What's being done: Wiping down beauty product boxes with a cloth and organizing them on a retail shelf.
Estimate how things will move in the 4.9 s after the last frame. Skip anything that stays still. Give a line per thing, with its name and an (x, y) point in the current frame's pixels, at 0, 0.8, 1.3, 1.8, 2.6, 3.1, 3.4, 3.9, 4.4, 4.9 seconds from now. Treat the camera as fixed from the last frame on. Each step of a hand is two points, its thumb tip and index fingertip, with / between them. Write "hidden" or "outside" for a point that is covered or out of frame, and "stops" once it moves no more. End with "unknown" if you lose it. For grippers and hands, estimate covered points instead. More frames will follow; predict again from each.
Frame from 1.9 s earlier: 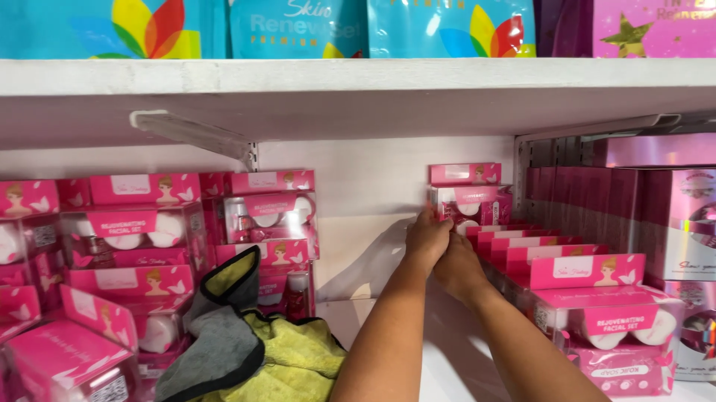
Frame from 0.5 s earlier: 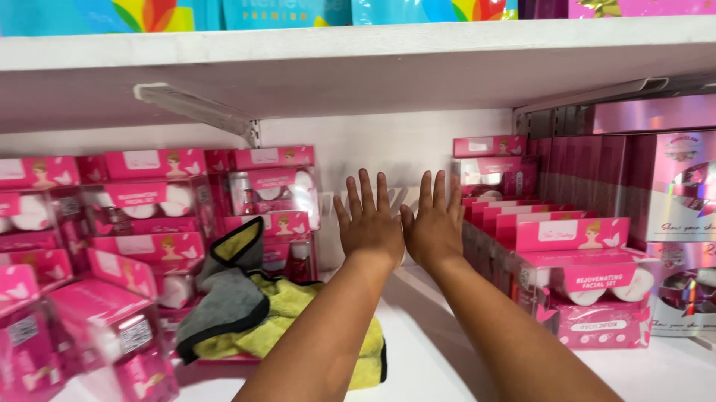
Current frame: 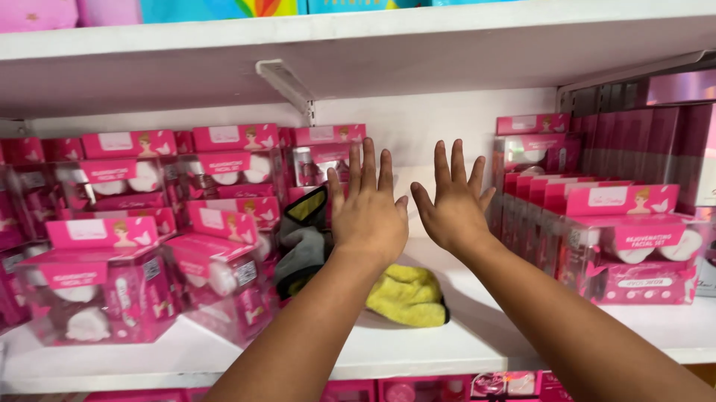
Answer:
gray and yellow cloth: (386, 288) (386, 288) (386, 288) (332, 237) (358, 240) (376, 240) (381, 243) (439, 220) (456, 227) (434, 238)
pink facial set box: (321, 286) (321, 286) (321, 286) (321, 286) (321, 286) (333, 274) (332, 269) (345, 264) (342, 249) (326, 254)
left hand: (405, 198)/(384, 150) (334, 246)/(301, 210) (343, 262)/(313, 216) (341, 261)/(315, 217) (325, 244)/(298, 214) (328, 256)/(307, 234) (320, 281)/(327, 243) (327, 260)/(334, 241) (317, 202)/(325, 225) (348, 244)/(299, 212)
right hand: (414, 189)/(442, 145) (325, 269)/(329, 224) (340, 277)/(338, 226) (335, 274)/(340, 229) (377, 258)/(377, 235) (371, 253)/(390, 205) (369, 266)/(390, 228) (438, 228)/(448, 223) (443, 228)/(458, 203) (432, 247)/(424, 233)

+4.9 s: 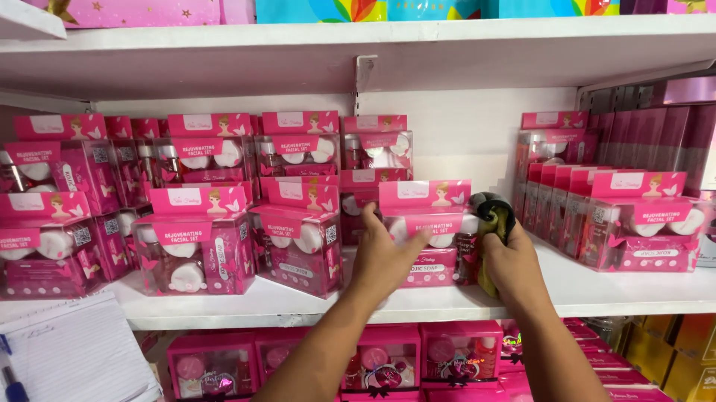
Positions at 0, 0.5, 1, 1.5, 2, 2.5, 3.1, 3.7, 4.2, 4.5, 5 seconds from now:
gray and yellow cloth: (490, 229) (516, 205) (418, 206) (449, 210) (449, 209) (448, 210) (420, 213) (429, 214) (480, 239) (487, 231) (463, 231)
pink facial set box: (427, 237) (429, 238) (424, 238) (420, 238) (411, 239) (403, 238) (402, 243) (400, 248) (417, 234) (412, 234) (393, 232)
left hand: (426, 231)/(374, 204) (410, 265)/(374, 216) (400, 267)/(394, 242) (401, 266)/(368, 223) (399, 264)/(367, 216) (391, 273)/(363, 216) (391, 265)/(387, 229) (395, 267)/(378, 213) (395, 248)/(364, 220) (393, 245)/(371, 222) (394, 250)/(368, 233)
right hand: (488, 237)/(480, 224) (534, 204)/(546, 183) (390, 253)/(373, 187) (455, 245)/(446, 204) (436, 265)/(428, 215) (417, 267)/(429, 226) (391, 265)/(358, 214) (414, 252)/(394, 207) (467, 240)/(475, 222) (450, 257)/(472, 218) (440, 264)/(444, 221)

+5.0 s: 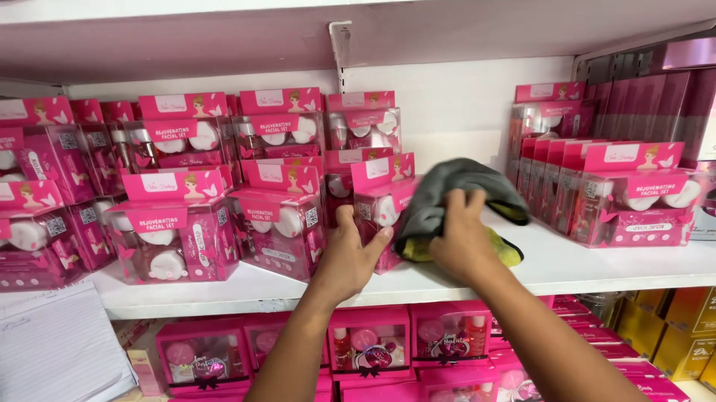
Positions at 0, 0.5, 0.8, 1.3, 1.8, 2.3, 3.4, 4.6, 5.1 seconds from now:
gray and yellow cloth: (459, 207) (425, 214) (445, 209) (493, 215) (472, 209) (525, 210) (420, 248) (446, 198) (446, 198)
pink facial set box: (386, 210) (393, 203) (402, 204) (432, 213) (399, 213) (406, 178) (395, 147) (484, 108) (500, 109)
left hand: (387, 229)/(360, 212) (394, 227)/(379, 206) (381, 218)/(398, 204) (396, 231)/(368, 207) (392, 230)/(388, 226) (379, 205)/(380, 207) (375, 173)/(382, 170) (468, 138)/(424, 131) (475, 129)/(473, 130)
right hand: (436, 242)/(440, 197) (420, 246)/(433, 191) (412, 236)/(458, 162) (483, 223)/(476, 175) (422, 258)/(421, 194) (474, 205)/(499, 174) (434, 229)/(413, 199) (514, 129)/(501, 124) (512, 137)/(511, 135)

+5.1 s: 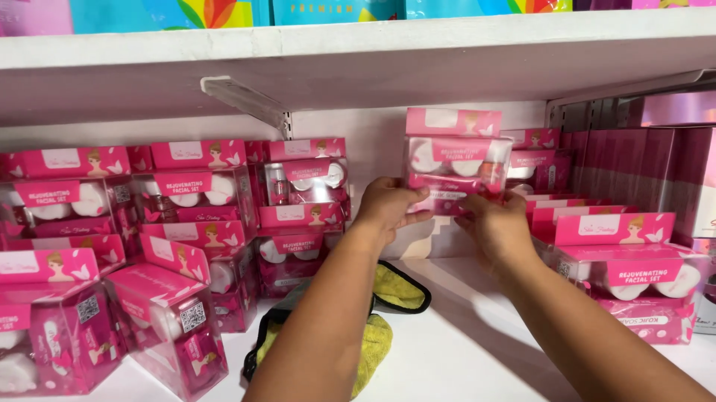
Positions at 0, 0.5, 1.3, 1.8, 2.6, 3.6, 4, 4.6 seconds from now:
pink facial set box: (456, 165) (454, 164) (459, 171) (489, 176) (508, 176) (535, 168) stops
left hand: (426, 188)/(425, 188) (444, 189)/(423, 186) (446, 198)/(429, 194) (455, 202)/(451, 194) (458, 188)/(474, 204) (461, 212)/(432, 200) (434, 239)/(411, 192) (395, 227)/(361, 176)
right hand: (468, 198)/(469, 195) (438, 230)/(456, 197) (442, 244)/(464, 204) (444, 245)/(461, 213) (467, 233)/(454, 201) (474, 246)/(496, 212) (446, 238)/(464, 203) (399, 226)/(421, 185)

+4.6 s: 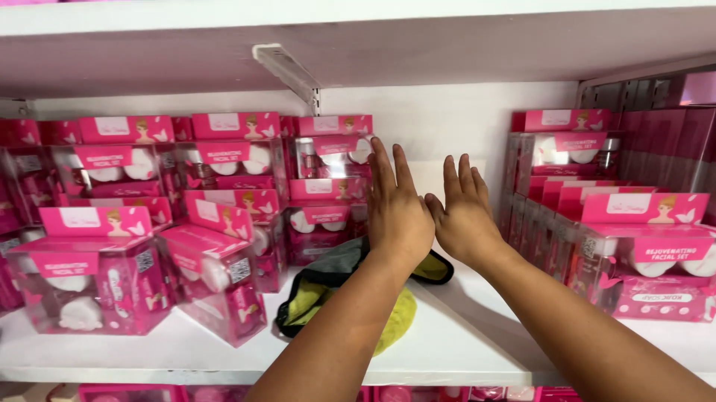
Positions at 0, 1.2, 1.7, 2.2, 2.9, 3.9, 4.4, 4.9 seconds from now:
gray and yellow cloth: (347, 290) (347, 290) (347, 290) (347, 290) (347, 290) (365, 299) (418, 201) (377, 212)
pink facial set box: (327, 220) (327, 220) (325, 205) (329, 204) (364, 211) (363, 220) (360, 220) (342, 206)
left hand: (424, 197)/(392, 145) (334, 202)/(303, 187) (331, 211)/(302, 191) (331, 212)/(298, 188) (341, 209)/(313, 210) (339, 209)/(327, 201) (335, 188)/(331, 182) (316, 179)/(327, 180)
right hand: (426, 197)/(449, 158) (344, 232)/(347, 203) (345, 209)/(373, 186) (355, 203)/(367, 185) (401, 198)/(401, 187) (315, 312)/(323, 264) (415, 180)/(444, 149) (377, 200)/(393, 147)

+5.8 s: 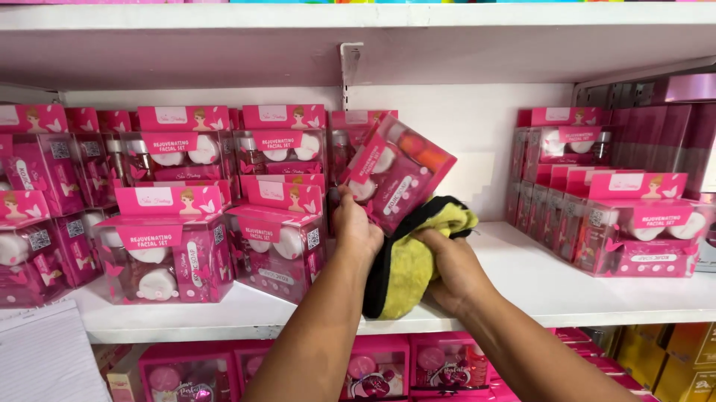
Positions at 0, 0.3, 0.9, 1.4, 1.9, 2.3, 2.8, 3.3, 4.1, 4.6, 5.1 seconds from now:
gray and yellow cloth: (414, 255) (475, 221) (469, 235) (435, 229) (423, 222) (413, 219) (428, 233) (426, 233) (445, 222) (454, 217) (428, 248)
pink facial set box: (396, 175) (422, 195) (399, 195) (402, 222) (394, 231) (386, 232) (388, 230) (386, 230) (385, 194) (399, 191) (384, 192)
left hand: (337, 185)/(357, 179) (380, 198)/(397, 195) (345, 182)/(363, 182) (382, 194)/(385, 205) (371, 200)/(378, 200) (362, 191)/(370, 184) (362, 200)/(370, 200) (364, 200)/(369, 199) (358, 180)/(361, 181) (354, 182)/(376, 189) (342, 181)/(357, 183)
right hand: (421, 228)/(415, 216) (487, 191)/(467, 180) (483, 202)/(464, 201) (435, 220)/(442, 172) (413, 235)/(420, 173) (397, 223)/(406, 166) (405, 219)/(403, 177) (408, 240)/(386, 184) (453, 202)/(456, 184) (461, 197)/(444, 190) (437, 218)/(428, 219)

